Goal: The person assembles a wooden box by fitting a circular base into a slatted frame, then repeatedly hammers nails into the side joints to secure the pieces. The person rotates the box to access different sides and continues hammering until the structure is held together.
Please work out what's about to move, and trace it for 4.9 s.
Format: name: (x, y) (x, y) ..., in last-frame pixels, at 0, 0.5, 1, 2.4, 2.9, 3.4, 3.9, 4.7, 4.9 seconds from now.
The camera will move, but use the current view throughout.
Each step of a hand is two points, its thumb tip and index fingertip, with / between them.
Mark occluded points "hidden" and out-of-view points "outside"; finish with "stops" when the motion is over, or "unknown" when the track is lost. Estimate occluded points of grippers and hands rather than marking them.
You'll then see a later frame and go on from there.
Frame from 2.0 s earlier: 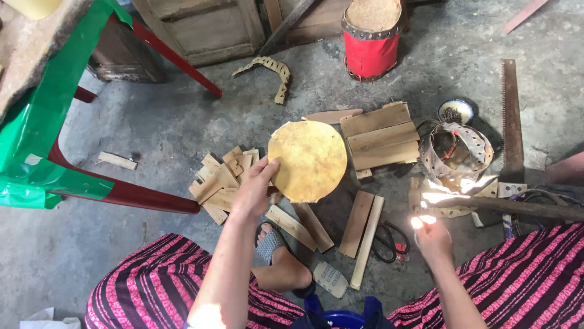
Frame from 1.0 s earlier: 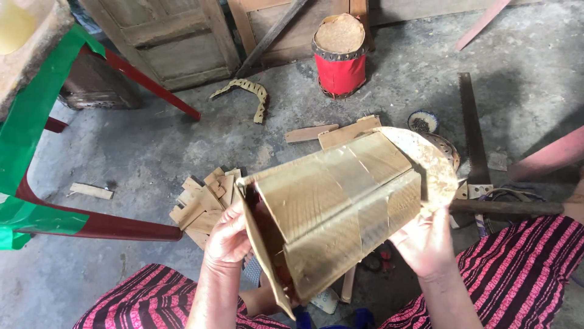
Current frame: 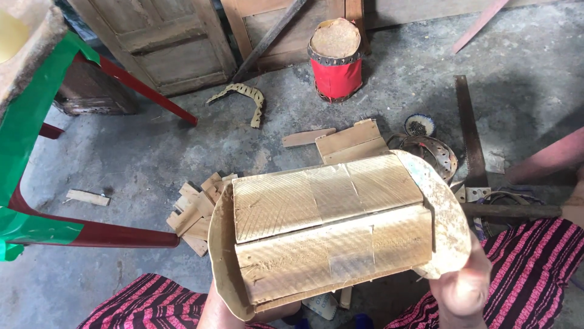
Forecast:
slatted wooden drum frame: (330, 228) (326, 223) (348, 207) (319, 218) (314, 219) (323, 236) (333, 227) (335, 219) (334, 218)
round yellow disc: (226, 254) (218, 250) (253, 230) (302, 222) hidden hidden hidden hidden hidden
pale round disc with blue marks: (441, 215) (423, 195) (434, 192) (353, 203) (312, 208) (308, 220) (308, 217) (305, 207) (306, 205)
left hand: (273, 210)/(283, 202) (299, 189)/(310, 185) (298, 202)/(311, 200) (293, 221)/(298, 217) (276, 185)/(261, 172) (347, 239)/(330, 193) (348, 243)/(326, 195) (325, 235)/(318, 197) (318, 225)/(315, 194)
right hand: (451, 259)/(437, 206) (424, 249)/(424, 258) (408, 258)/(434, 215) (330, 235)/(332, 213) (299, 244)/(295, 225) (314, 277)/(314, 275) (347, 229)/(350, 212) (349, 240)/(348, 230) (354, 238)/(350, 228)

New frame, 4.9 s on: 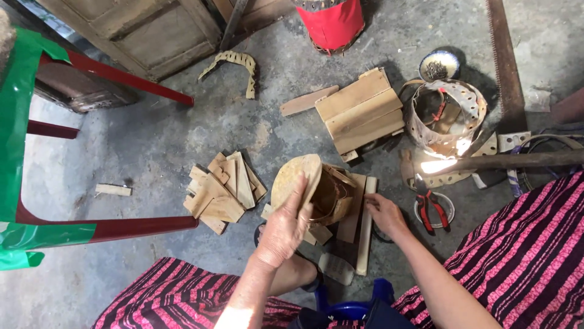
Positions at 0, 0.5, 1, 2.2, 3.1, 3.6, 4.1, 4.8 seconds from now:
slatted wooden drum frame: (328, 196) (332, 197) (327, 197) (325, 192) (317, 202) (316, 203) (319, 206) (309, 171)
pale round disc with blue marks: (296, 186) (300, 187) (293, 187) (288, 179) (275, 193) (274, 193) (280, 192) (260, 161)
left hand: (311, 207)/(306, 172) (324, 214)/(310, 174) (306, 228)/(307, 187) (300, 207)/(291, 195) (301, 216)/(295, 215) (300, 215)/(295, 208) (304, 222)/(289, 203) (288, 195)/(276, 178)
right hand: (368, 206)/(364, 195) (364, 193)/(360, 184) (350, 189)/(351, 180) (344, 194)/(346, 176) (354, 198)/(351, 187) (339, 188)/(339, 188) (357, 192)/(354, 191) (349, 161)/(348, 150)

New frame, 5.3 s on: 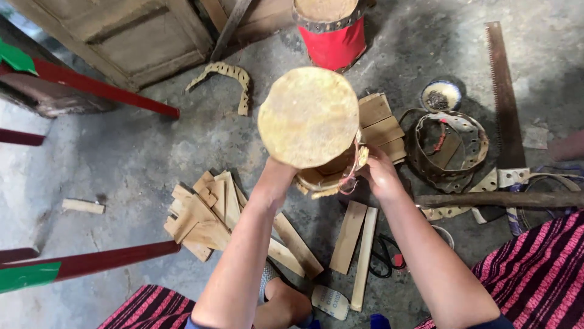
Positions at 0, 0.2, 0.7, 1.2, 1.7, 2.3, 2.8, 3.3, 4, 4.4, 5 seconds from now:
slatted wooden drum frame: (330, 166) (331, 163) (343, 164) (355, 167) (353, 150) (386, 151) (394, 150) (386, 153) (379, 158) (373, 160) (366, 163)
round yellow disc: hidden hidden hidden (325, 119) (306, 140) (322, 148) (313, 163) (312, 161) (314, 143) (312, 142) (321, 132)
pale round disc with blue marks: (308, 117) (305, 112) (334, 111) (384, 126) (400, 125) (456, 131) (460, 128) (455, 138) (447, 152) (471, 150) (457, 178)
left hand: (307, 167)/(298, 145) (306, 163)/(300, 143) (327, 156)/(322, 134) (340, 167)/(338, 118) (383, 182)/(350, 135) (320, 146)/(325, 124) (300, 181)/(302, 178) (310, 171)/(316, 162) (379, 201)/(369, 158) (370, 202)/(367, 161) (414, 197)/(410, 158)
right hand: (358, 154)/(363, 143) (364, 156)/(368, 145) (363, 164)/(365, 158) (377, 184)/(386, 171) (425, 178)/(428, 160) (422, 159)/(425, 146) (425, 164)/(433, 149) (420, 168)/(426, 157) (424, 189)/(428, 187) (473, 176)/(479, 171) (455, 202)/(455, 201)

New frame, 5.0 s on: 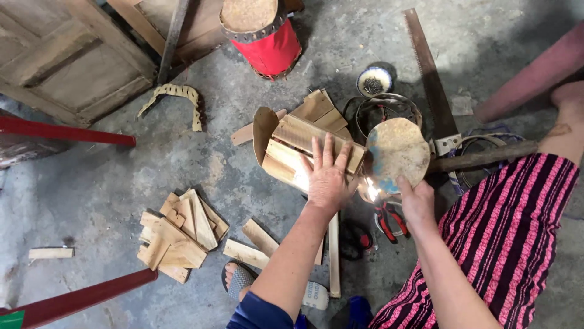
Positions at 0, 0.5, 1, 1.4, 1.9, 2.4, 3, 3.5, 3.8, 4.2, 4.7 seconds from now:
slatted wooden drum frame: (312, 155) (311, 155) (332, 168) (333, 171) (331, 163) (329, 126) (330, 137) (336, 144) (328, 146) (326, 143) (300, 118)
round yellow disc: (265, 134) (264, 137) (276, 150) (260, 162) (250, 159) (299, 163) (360, 184) (371, 207) (363, 206) (363, 203) (340, 148)
pale round disc with blue marks: (397, 154) (401, 142) (407, 150) (415, 152) (405, 149) (392, 70) (309, 70) (316, 77) (316, 78) (303, 82) (256, 81)
left hand: (360, 179)/(349, 144) (353, 184)/(349, 148) (280, 143)/(256, 112) (262, 166)/(271, 170) (252, 176)/(260, 186) (306, 218)/(301, 167) (380, 229)/(379, 202) (295, 196)/(290, 169) (306, 189)/(305, 152) (303, 182)/(308, 146) (294, 167)/(274, 132)
right hand: (399, 176)/(400, 175) (415, 160)/(422, 156) (413, 167)/(417, 170) (419, 175)/(423, 174) (412, 174)/(413, 174) (404, 95)/(403, 92) (331, 67)/(330, 59) (338, 71)/(340, 72) (333, 80)/(357, 57) (400, 183)/(403, 168) (348, 151)/(357, 131)

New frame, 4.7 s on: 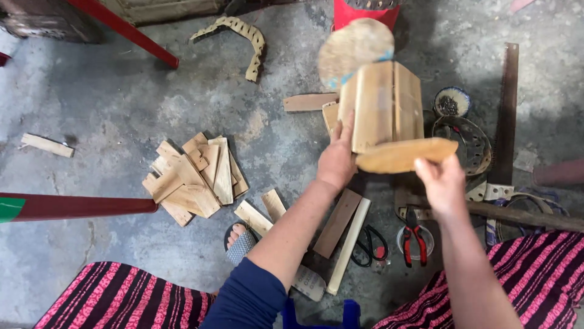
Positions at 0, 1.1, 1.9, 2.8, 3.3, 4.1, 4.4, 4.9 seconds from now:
slatted wooden drum frame: (381, 110) (379, 98) (375, 92) (375, 112) stops
round yellow disc: (407, 155) (419, 143) (416, 125) (406, 169) (404, 173) (454, 153) (451, 156) (445, 163)
pale round disc with blue marks: (354, 52) (339, 48) (331, 50) (360, 53) (356, 49) (359, 49) (365, 50) (368, 48)
left hand: (353, 156)/(349, 113) (361, 143)/(354, 99) (358, 135)/(348, 93) (352, 152)/(352, 119) (348, 157)/(349, 121) (355, 158)/(351, 117) (350, 159)/(342, 117) (351, 155)/(337, 120)
right hand: (416, 162)/(432, 145) (373, 161)/(375, 158) (379, 150)/(382, 146) (353, 170)/(355, 168) (384, 188)/(383, 172) (484, 148)/(493, 139) (467, 157)/(497, 142) (454, 189)/(462, 169)

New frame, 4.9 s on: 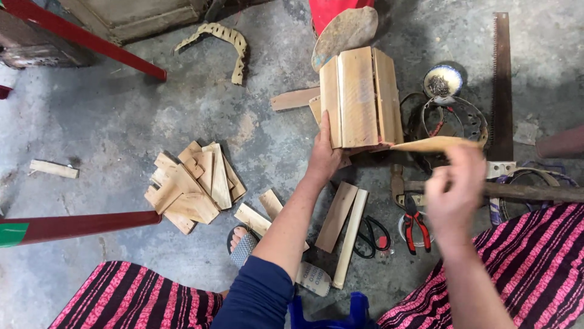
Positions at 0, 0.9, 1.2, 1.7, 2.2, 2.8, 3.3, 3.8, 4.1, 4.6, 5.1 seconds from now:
slatted wooden drum frame: (360, 101) (347, 101) (345, 100) (326, 99) (309, 106) (310, 88) (298, 85) (330, 90) (344, 101) (349, 103) (348, 105)
round yellow disc: (436, 144) (417, 155) (417, 152) (364, 138) (312, 36) (317, 4) outside (403, 60) (429, 117) (433, 135) (433, 140)
pale round disc with blue marks: (344, 37) (332, 39) (330, 40) (322, 39) (320, 56) (318, 74) (305, 75) (288, 53) (305, 45) (313, 42) (314, 47)
left hand: (341, 146)/(323, 113) (320, 144)/(302, 126) (331, 145)/(316, 136) (319, 141)/(316, 142) (317, 125)/(317, 129) (317, 114)/(318, 116) (308, 114)/(302, 103) (333, 138)/(326, 128) (334, 146)/(330, 139) (334, 152)/(331, 142) (330, 157)/(326, 152)
right hand: (443, 171)/(447, 149) (379, 152)/(392, 136) (377, 154)/(385, 138) (350, 164)/(359, 139) (333, 169)/(337, 143) (343, 215)/(339, 204) (357, 229)/(351, 219) (361, 230)/(355, 221) (361, 218)/(358, 209) (353, 165)/(353, 150) (347, 163)/(348, 151)

